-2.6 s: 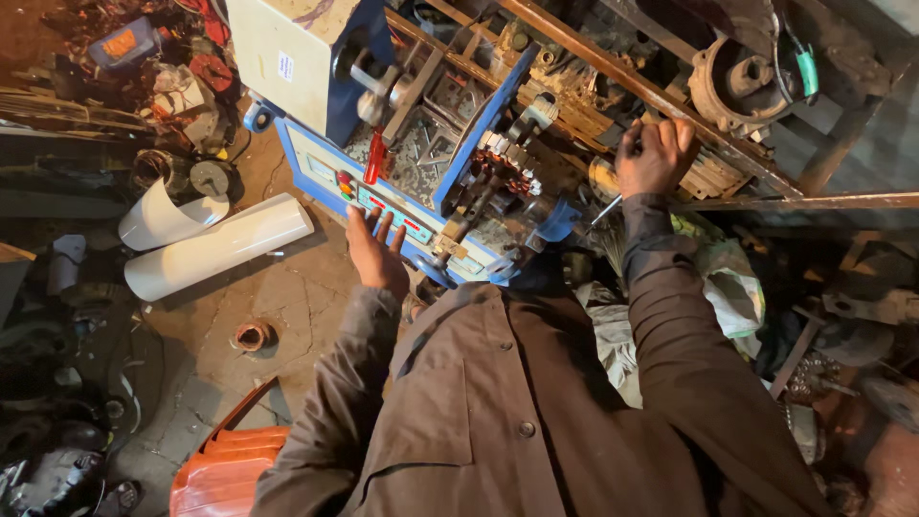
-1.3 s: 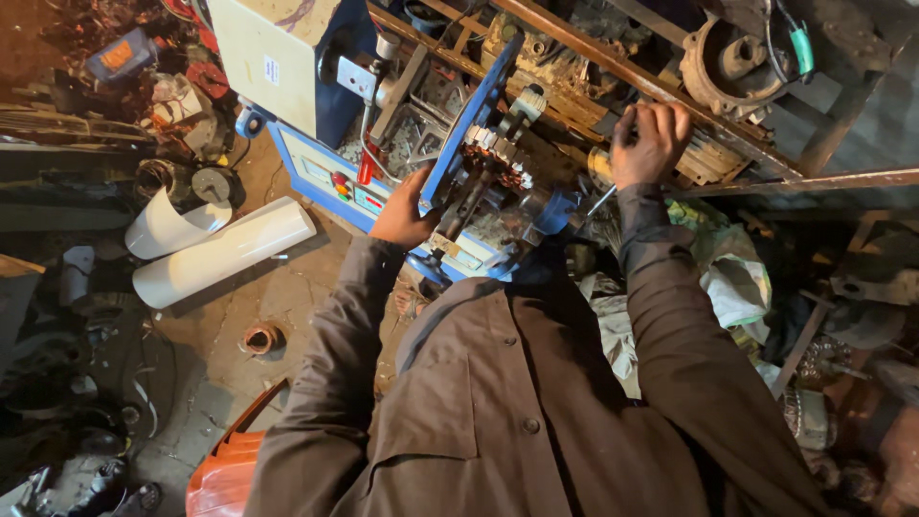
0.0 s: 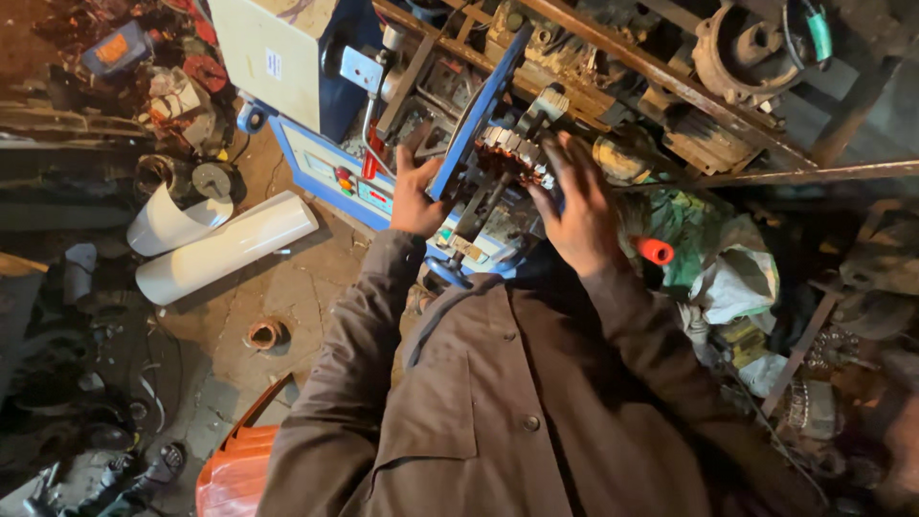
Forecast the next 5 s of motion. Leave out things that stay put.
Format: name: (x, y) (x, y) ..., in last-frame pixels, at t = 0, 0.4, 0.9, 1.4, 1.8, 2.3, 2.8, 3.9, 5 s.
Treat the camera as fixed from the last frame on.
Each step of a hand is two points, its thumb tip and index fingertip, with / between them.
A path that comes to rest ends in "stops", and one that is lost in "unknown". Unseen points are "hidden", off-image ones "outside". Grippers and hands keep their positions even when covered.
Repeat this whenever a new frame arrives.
metal lever with red grip: (640, 246) (640, 246) (640, 246) (654, 205) (657, 180) (667, 158) stops
right hand: (535, 186)/(556, 142) (514, 155)/(517, 118) (520, 166)/(549, 117) (619, 209)/(615, 195) (631, 169)/(628, 149) (616, 131)/(620, 124) (538, 149)/(536, 138) (589, 147)/(599, 129) (535, 151)/(542, 139)

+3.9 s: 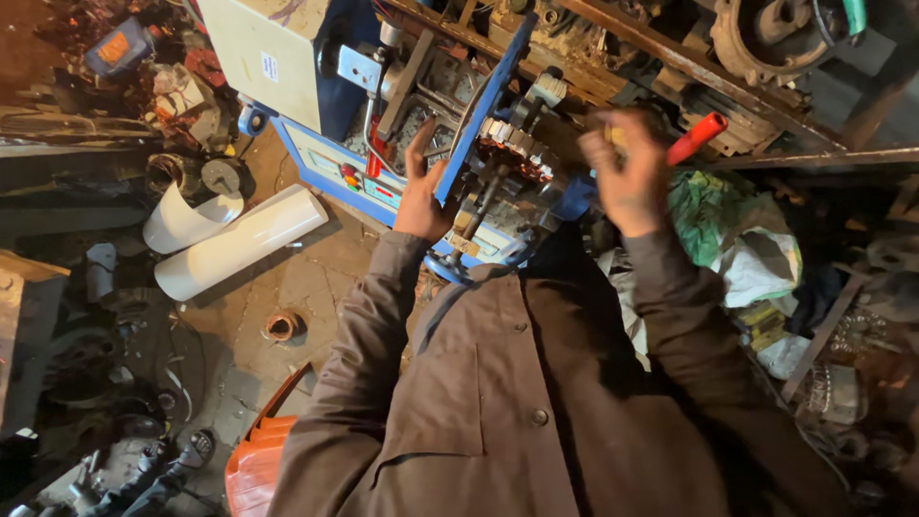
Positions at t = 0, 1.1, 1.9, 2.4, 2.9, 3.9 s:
metal lever with red grip: (672, 157) (672, 157) (672, 157) (672, 157) (667, 193) (672, 159)
right hand: (592, 143)/(602, 124) (536, 148)/(544, 133) (544, 153)/(546, 136) (546, 153)/(548, 135) (615, 193)/(615, 179) (542, 148)/(523, 139)

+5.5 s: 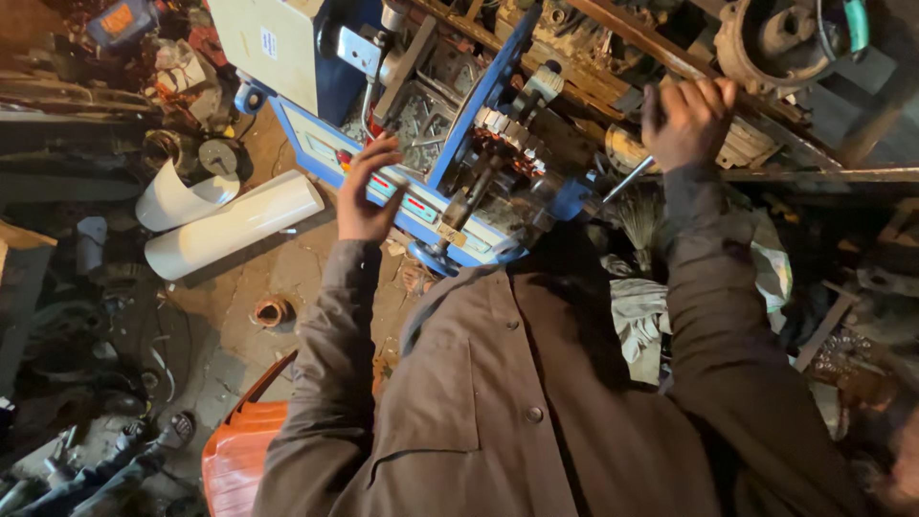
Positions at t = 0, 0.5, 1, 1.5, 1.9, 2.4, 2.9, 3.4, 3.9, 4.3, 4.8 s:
metal winding arm with block hub: (359, 52) (359, 52) (369, 51) (369, 49) (370, 49) (377, 35) (387, 39) (385, 42) (376, 45) (375, 48) (371, 50)
left hand: (407, 190)/(397, 162) (287, 179)/(315, 169) (368, 89)/(375, 88) (362, 74)/(348, 52) (354, 92)/(352, 85) (429, 80)/(420, 48) (450, 102)/(441, 98) (444, 95)/(443, 103) (442, 122)/(445, 131) (461, 115)/(455, 107) (355, 106)/(366, 115)

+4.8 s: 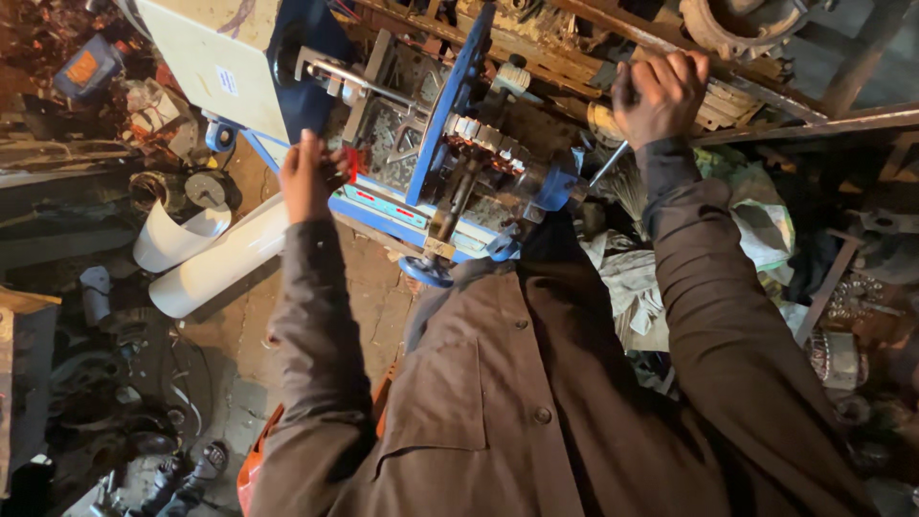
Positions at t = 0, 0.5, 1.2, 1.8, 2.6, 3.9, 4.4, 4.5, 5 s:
left hand: (315, 130)/(329, 136) (288, 84)/(327, 72) (256, 204)/(281, 206) (372, 191)/(333, 166) (364, 224)/(339, 192) (456, 224)/(414, 194) (458, 225)/(416, 194) (460, 226)/(417, 194) (472, 260)/(447, 229)
right hand: (630, 68)/(638, 81) (632, 65)/(638, 74) (628, 63)/(633, 70) (636, 76)/(642, 78) (634, 74)/(640, 89) (622, 61)/(633, 81) (626, 59)/(635, 79) (627, 58)/(637, 78) (636, 37)/(643, 56)

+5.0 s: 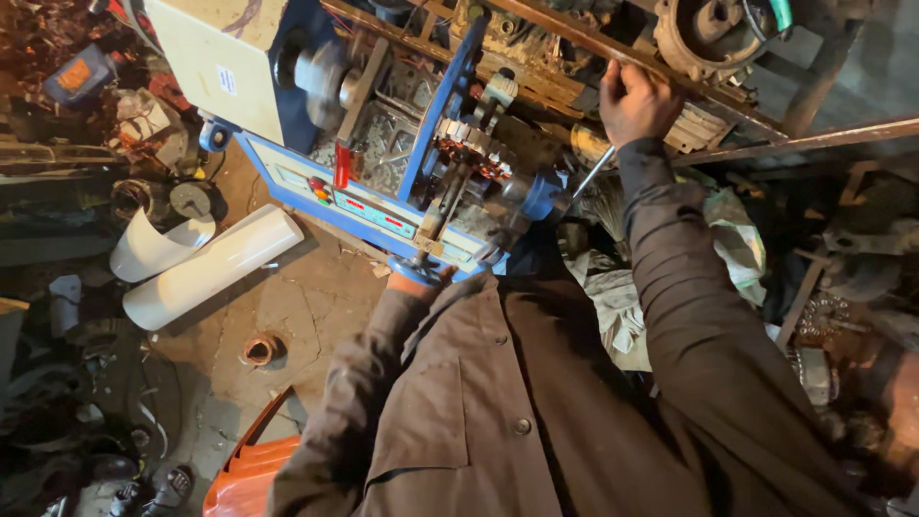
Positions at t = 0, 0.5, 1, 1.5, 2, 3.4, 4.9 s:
left hand: (457, 270)/(433, 240) (448, 284)/(365, 249) (429, 269)/(410, 254) (451, 278)/(398, 249) (433, 273)/(413, 257) (449, 283)/(400, 254) (456, 285)/(400, 256)
right hand: (612, 63)/(619, 81) (615, 67)/(622, 85) (614, 66)/(621, 88) (611, 66)/(621, 94) (614, 67)/(622, 89) (607, 78)/(616, 101) (610, 74)/(620, 97)

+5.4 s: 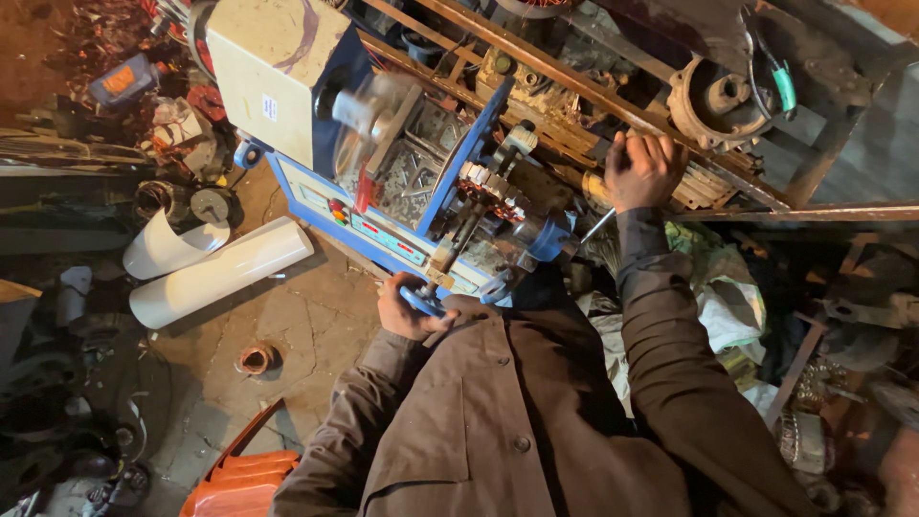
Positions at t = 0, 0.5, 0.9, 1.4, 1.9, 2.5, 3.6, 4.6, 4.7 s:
left hand: (456, 312)/(409, 275) (455, 309)/(404, 272) (456, 306)/(411, 270) (452, 289)/(454, 271) (453, 287)/(442, 273) stops

